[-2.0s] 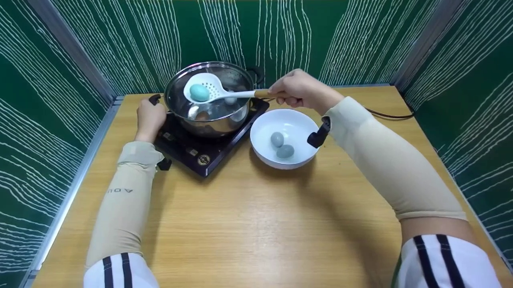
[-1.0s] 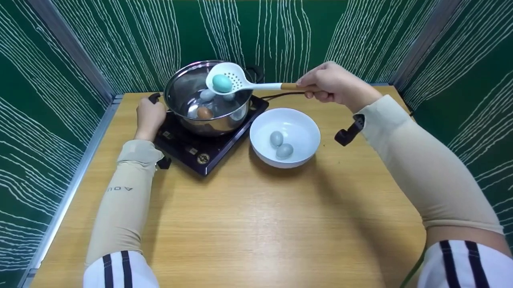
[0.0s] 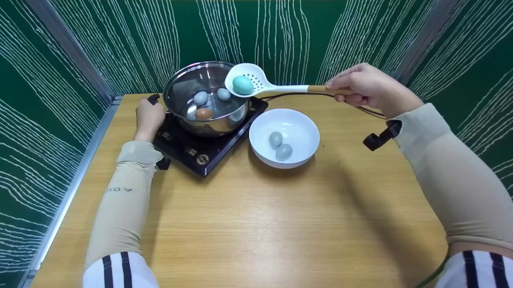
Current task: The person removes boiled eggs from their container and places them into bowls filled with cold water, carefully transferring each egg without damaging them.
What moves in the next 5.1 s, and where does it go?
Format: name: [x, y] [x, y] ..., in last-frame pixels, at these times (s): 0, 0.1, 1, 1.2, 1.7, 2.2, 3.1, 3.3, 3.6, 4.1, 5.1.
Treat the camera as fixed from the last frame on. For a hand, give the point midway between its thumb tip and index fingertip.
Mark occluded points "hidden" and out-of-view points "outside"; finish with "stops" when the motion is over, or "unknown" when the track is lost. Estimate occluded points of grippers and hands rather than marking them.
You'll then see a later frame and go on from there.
white slotted spoon with wooden handle: [275, 88] [278, 89] [296, 98] [302, 102] [309, 114] [308, 125] [307, 133] [309, 130] [311, 121] [312, 105] [284, 75]
turquoise egg: [243, 85] [245, 85] [263, 95] [267, 100] [274, 114] [273, 132] [275, 154] [276, 155] [280, 151] stops
right hand: [335, 85] [338, 86] [358, 97] [364, 101] [371, 111] [367, 119] [364, 125] [366, 122] [371, 115] [378, 100] [349, 70]

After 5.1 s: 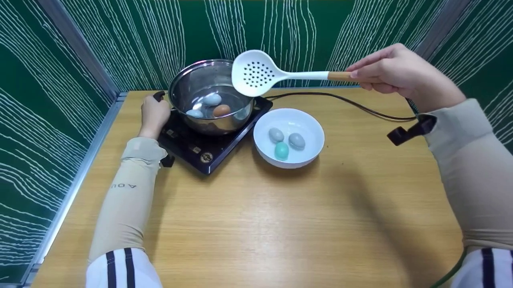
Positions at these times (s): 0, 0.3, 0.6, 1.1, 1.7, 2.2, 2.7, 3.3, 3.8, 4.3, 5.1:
white slotted spoon with wooden handle: [290, 76] [281, 73] [273, 73] [265, 73] [254, 78] [249, 82] [233, 95] [225, 105] [222, 105] [230, 96] [250, 87]
pale blue-grey egg: [195, 114] [195, 114] [195, 114] [195, 114] [195, 114] hidden hidden [196, 107] [198, 101] [208, 89] [232, 78]
right hand: [356, 72] [342, 70] [329, 70] [313, 72] [295, 80] [284, 86] [272, 92] [266, 99] [267, 99] [279, 92] [304, 87]

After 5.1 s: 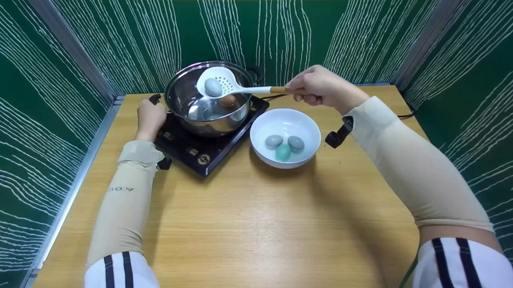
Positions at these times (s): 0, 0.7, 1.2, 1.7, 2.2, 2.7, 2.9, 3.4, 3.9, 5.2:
white slotted spoon with wooden handle: [244, 90] [263, 86] [279, 82] [292, 86] [305, 96] [310, 112] [313, 118] [313, 127] [311, 126] [317, 90]
pale blue-grey egg: [213, 87] [231, 83] [246, 79] [259, 83] [270, 95] [275, 115] [278, 123] [280, 137] [278, 143] [272, 145]
right hand: [298, 88] [320, 85] [337, 80] [354, 84] [366, 95] [372, 108] [373, 112] [372, 120] [370, 120] [383, 91]

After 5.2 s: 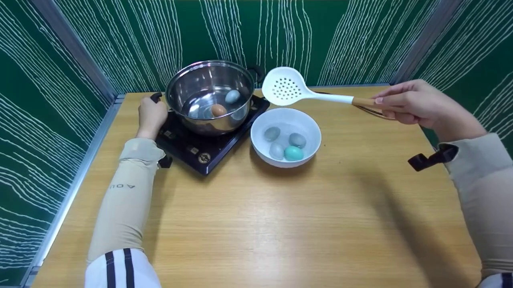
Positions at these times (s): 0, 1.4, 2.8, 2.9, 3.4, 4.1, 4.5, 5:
white slotted spoon with wooden handle: [317, 95] [268, 86] [246, 86] [245, 86] [240, 89] [233, 91] [226, 99] [219, 105]
pale blue-grey egg: [232, 96] [232, 96] [232, 96] [232, 96] [232, 96] [232, 96] [190, 107] [189, 112]
right hand: [382, 98] [324, 90] [289, 90] [288, 91] [278, 93] [266, 96] [261, 98] [256, 103]

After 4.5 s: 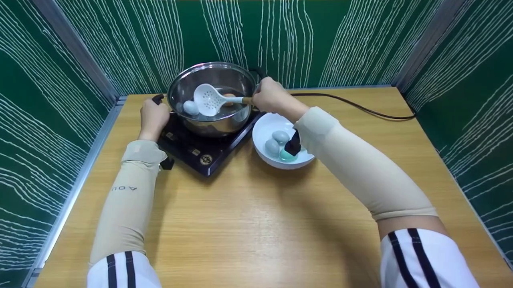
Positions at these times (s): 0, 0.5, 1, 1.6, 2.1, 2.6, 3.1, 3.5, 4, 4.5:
white slotted spoon with wooden handle: [228, 100] [220, 106] [222, 107] [221, 109] [222, 106] [233, 102] [242, 100] [256, 93] [271, 86] [279, 87]
pale blue-grey egg: [191, 107] [190, 113] [193, 114] [190, 113] [191, 107] [205, 102] [212, 99] [226, 90] [240, 83] [248, 84]
right hand: [263, 99] [258, 104] [262, 106] [265, 106] [269, 107] [282, 103] [295, 99] [309, 93] [323, 89] [333, 90]

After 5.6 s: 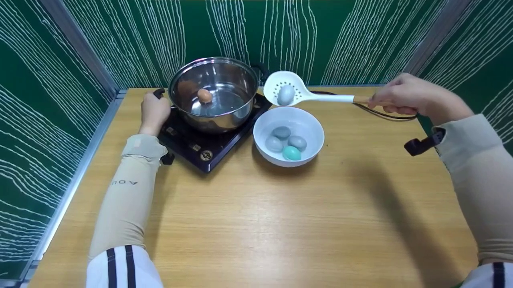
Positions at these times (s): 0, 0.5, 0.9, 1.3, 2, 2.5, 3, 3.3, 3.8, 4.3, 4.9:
white slotted spoon with wooden handle: [317, 97] [317, 117] [318, 129] [316, 133] [314, 131] [315, 114] [308, 93] [301, 78] [285, 66] [263, 68] [252, 76]
pale blue-grey egg: [286, 94] [284, 118] [282, 133] [280, 141] [275, 151] [285, 155] stops
right hand: [377, 103] [375, 121] [373, 131] [373, 134] [371, 130] [377, 118] [373, 104] [361, 93] [340, 82] [317, 80] [297, 84]

